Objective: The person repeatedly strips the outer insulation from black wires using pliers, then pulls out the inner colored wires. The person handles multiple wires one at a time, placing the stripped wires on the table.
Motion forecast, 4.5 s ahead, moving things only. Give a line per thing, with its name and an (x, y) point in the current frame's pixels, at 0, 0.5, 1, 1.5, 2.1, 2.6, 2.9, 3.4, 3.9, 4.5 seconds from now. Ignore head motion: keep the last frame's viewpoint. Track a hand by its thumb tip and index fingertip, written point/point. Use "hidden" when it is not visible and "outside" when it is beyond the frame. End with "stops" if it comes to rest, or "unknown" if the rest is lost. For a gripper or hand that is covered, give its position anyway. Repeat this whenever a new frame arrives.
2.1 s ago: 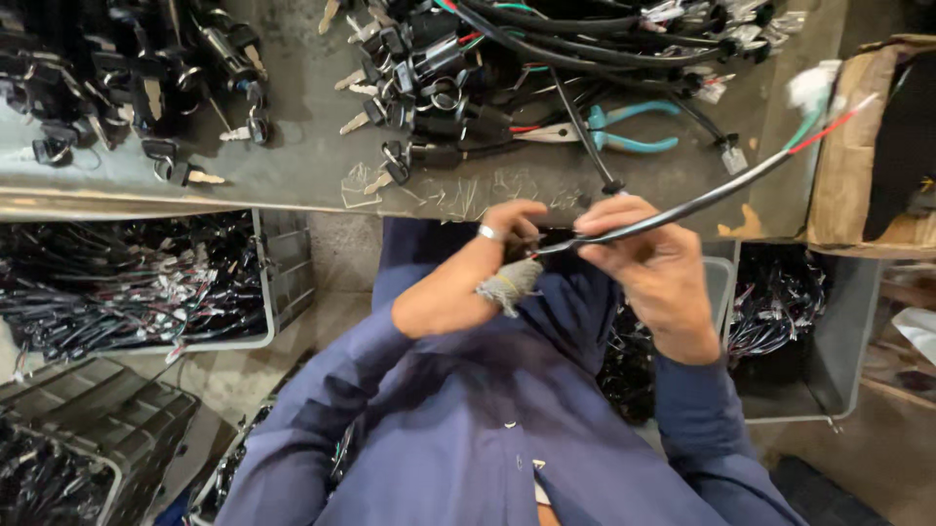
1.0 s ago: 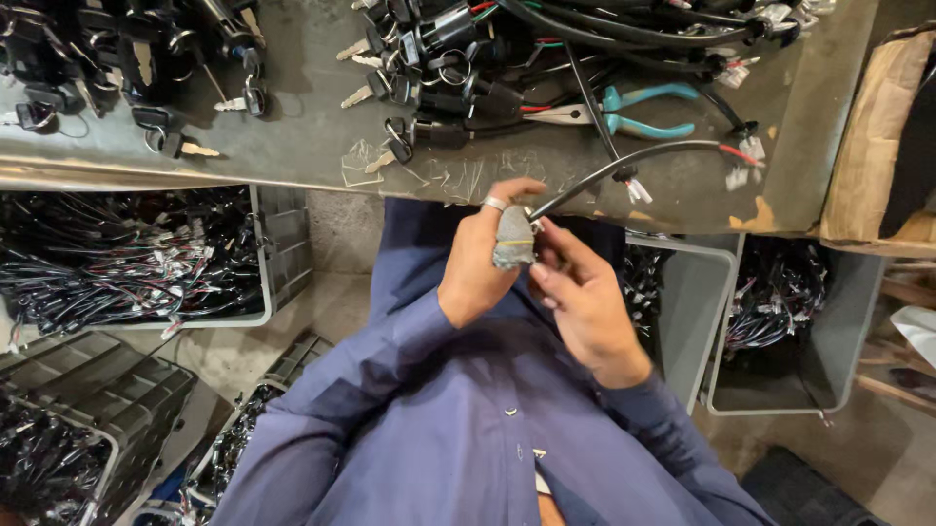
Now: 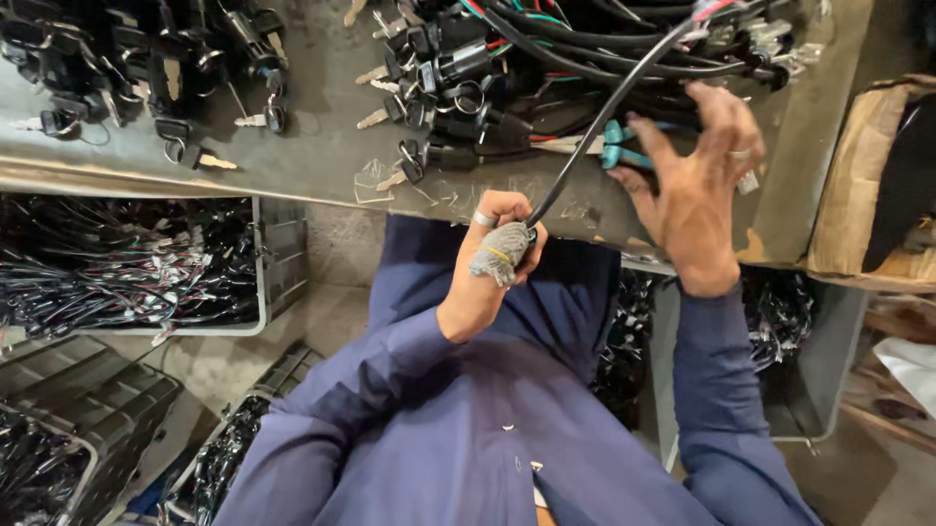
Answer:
teal-handled needle-nose pliers: (611, 145) (579, 302) (593, 289) (588, 284) (567, 285) (558, 299) (558, 306) (625, 162) (661, 149) (661, 149)
black cable with key switch: (582, 149) (617, 211) (621, 266) (586, 184) (569, 192) (578, 208) (567, 226) hidden hidden hidden
left hand: (517, 221)/(522, 216) (544, 269)/(550, 233) (547, 311)/(554, 259) (530, 292)/(539, 256) (517, 282)/(512, 255) (494, 290)/(502, 249) (530, 302)/(535, 273) (226, 104)/(171, 20) outside (591, 332)/(609, 300)
right hand: (617, 177)/(640, 135) (573, 333)/(573, 284) (589, 293)/(585, 260) (599, 311)/(588, 264) (578, 298)/(575, 274) (554, 320)/(560, 289) (540, 309)/(547, 289) (623, 221)/(649, 168) (647, 216)/(651, 188) (832, 284)/(764, 298)

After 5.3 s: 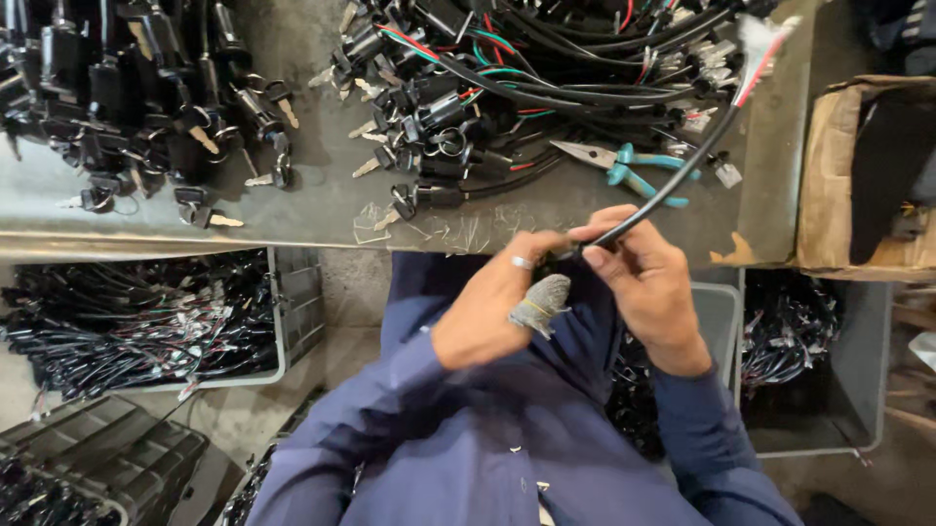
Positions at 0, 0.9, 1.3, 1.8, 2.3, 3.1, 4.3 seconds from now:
teal-handled needle-nose pliers: (620, 164) (620, 164) (620, 164) (620, 164) (619, 300) (582, 298) (551, 314)
black cable with key switch: (643, 213) (606, 206) (599, 197) (657, 231) (575, 186) (572, 201) (568, 207)
left hand: (551, 291)/(555, 251) (544, 278)/(540, 241) (547, 277)/(551, 236) (577, 284)/(573, 243) (518, 264)/(517, 234) (532, 308)/(538, 263) (492, 308)/(495, 270)
right hand: (598, 258)/(595, 247) (574, 292)/(573, 260) (540, 313)/(543, 269) (559, 298)/(578, 251) (572, 327)/(578, 314) (601, 324)/(582, 276) (554, 340)/(554, 306)

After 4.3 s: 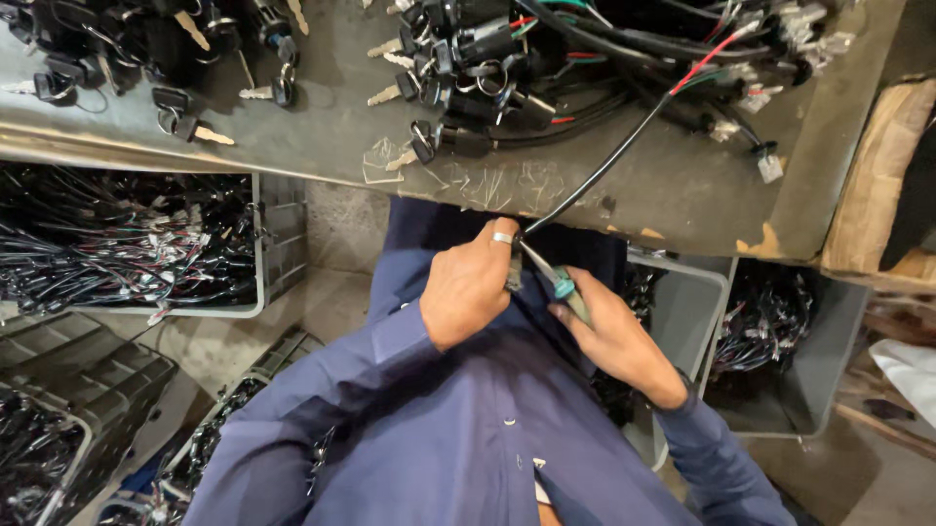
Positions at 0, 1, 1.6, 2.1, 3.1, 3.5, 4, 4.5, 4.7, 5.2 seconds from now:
teal-handled needle-nose pliers: (562, 285) (626, 186) (684, 131) (684, 131) (684, 131) (684, 131) (684, 131) (684, 131) (677, 139) (589, 281)
black cable with key switch: hidden hidden (659, 282) (733, 264) (664, 252) (700, 248) (630, 196) (687, 211) (637, 165) (646, 215)
left hand: (500, 272)/(509, 232) (385, 4)/outside (580, 302)/(593, 275) (585, 306)/(597, 287) (571, 274)/(599, 223) (583, 256)/(593, 219) (565, 233)/(580, 198) (599, 240)/(600, 206) (579, 239)/(580, 194) (547, 218)/(580, 221)
right hand: (558, 312)/(562, 277) (648, 214)/(655, 171) outside/(879, 213) outside (588, 250)/(600, 242) (601, 268)/(594, 234) (563, 278)/(559, 238) (605, 276)/(621, 235) (658, 176)/(713, 143) (589, 322)/(590, 265)

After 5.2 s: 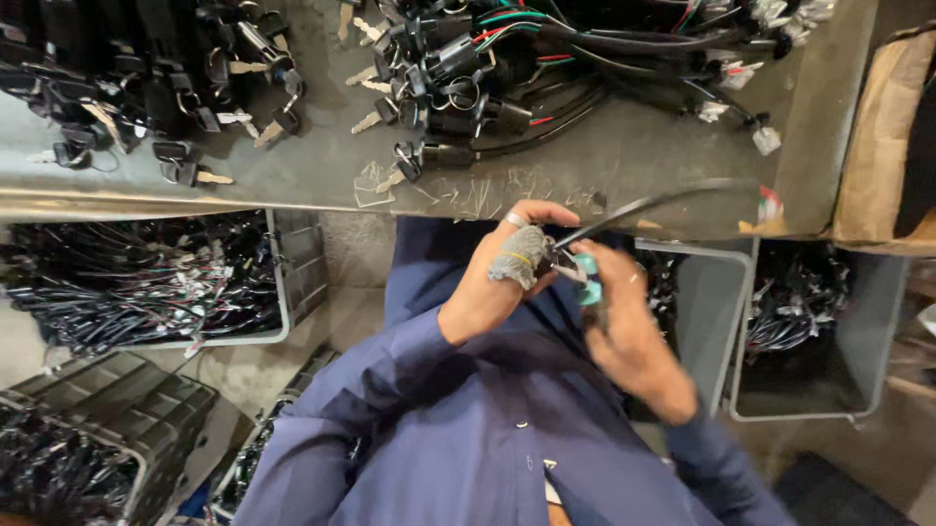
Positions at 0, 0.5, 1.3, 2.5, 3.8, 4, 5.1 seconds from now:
teal-handled needle-nose pliers: (586, 278) (604, 265) (586, 273) (636, 209) (666, 125) stops
black cable with key switch: (632, 207) (590, 208) (584, 172) hidden hidden hidden hidden
black cable with key switch: hidden hidden hidden hidden (723, 255) (734, 252) (692, 198)
left hand: (534, 221)/(569, 220) (547, 276)/(555, 233) (529, 279)/(524, 250) (328, 163)/(326, 92) (610, 308)/(610, 276) (629, 315)/(636, 289) (549, 271)/(560, 237)
right hand: (593, 318)/(585, 262) (616, 291)/(595, 242) (599, 290)/(583, 254) (626, 208)/(644, 172) outside/(931, 250) outside/(869, 239) (908, 167)/(847, 140)

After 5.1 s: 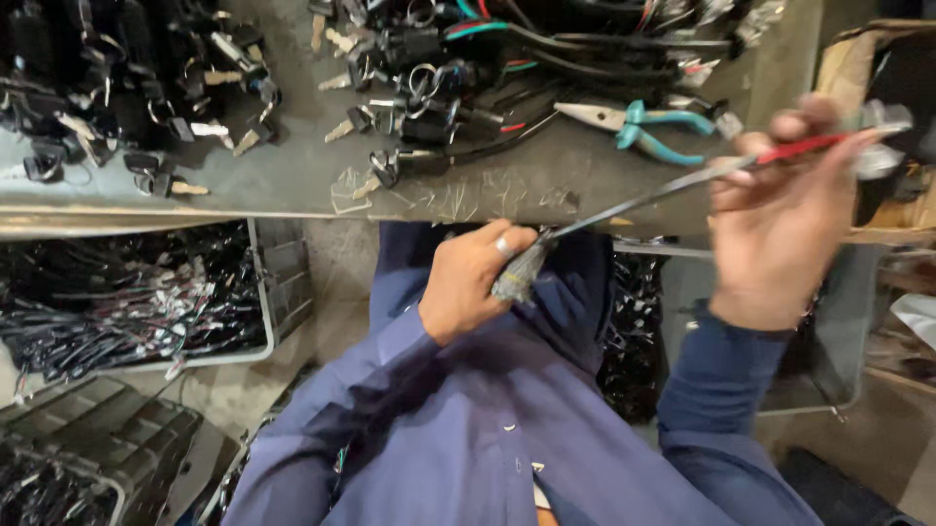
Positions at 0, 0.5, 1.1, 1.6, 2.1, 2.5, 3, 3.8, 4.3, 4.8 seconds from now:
teal-handled needle-nose pliers: (630, 126) (630, 126) (630, 126) (631, 122) (595, 174) (596, 143) (596, 132) stops
black cable with key switch: (658, 194) (672, 209) hidden hidden hidden hidden hidden hidden hidden hidden
black cable with key switch: hidden hidden hidden hidden hidden hidden (657, 191) (631, 207) (667, 195) (677, 236)
left hand: (527, 271)/(535, 237) (531, 279)/(541, 247) (299, 53)/outside (391, 109)/(427, 12) (427, 51)/outside (423, 68)/(451, 11) (551, 281)/(562, 267) (539, 277)/(550, 258) (539, 263)/(550, 222) (525, 273)/(542, 232)
right hand: (854, 157)/(797, 134) outside/(889, 111) (658, 184)/(643, 132) (645, 140)/(661, 96) (609, 195)/(605, 154) (612, 160)/(621, 123) (895, 18)/(856, 65) (755, 123)/(710, 164) (592, 249)/(587, 227) (548, 267)/(551, 249)

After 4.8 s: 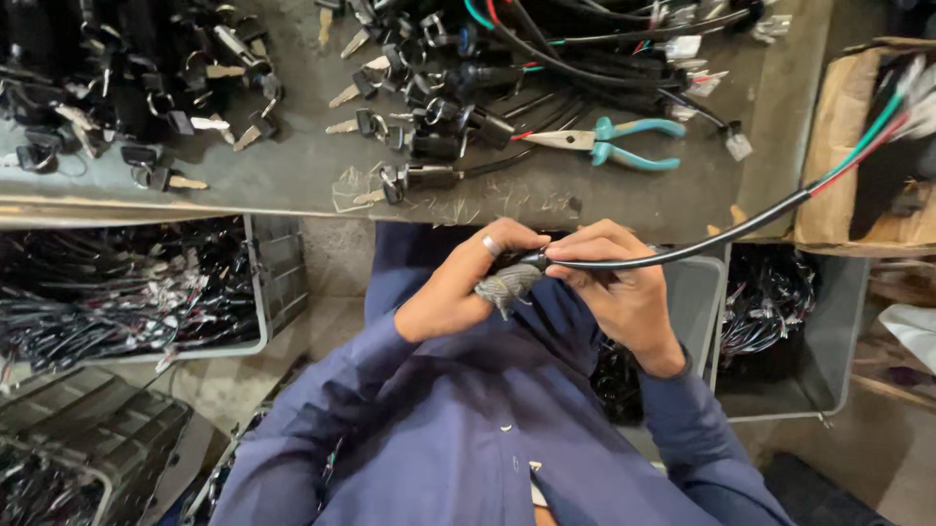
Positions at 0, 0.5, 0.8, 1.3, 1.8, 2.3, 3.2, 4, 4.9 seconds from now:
teal-handled needle-nose pliers: (603, 142) (603, 142) (603, 142) (603, 142) (603, 142) (578, 313) (578, 273) (558, 273) (544, 293)
black cable with key switch: (680, 253) (678, 249) (603, 168) (591, 186) (641, 214) (583, 181) (609, 224) (546, 170) (550, 196)
left hand: (528, 283)/(546, 244) (531, 300)/(561, 255) (524, 244)/(526, 220) (530, 258)/(532, 214) (553, 268)/(551, 229) (515, 232)/(535, 216) (526, 293)/(536, 247) (508, 278)/(502, 257) (508, 296)/(506, 253)
right hand: (550, 278)/(554, 260) (561, 283)/(591, 195) (558, 272)/(560, 236) (526, 291)/(529, 251) (547, 301)/(549, 252) (564, 329)/(565, 296) (577, 283)/(565, 247) (570, 290)/(563, 265) (531, 290)/(529, 271)

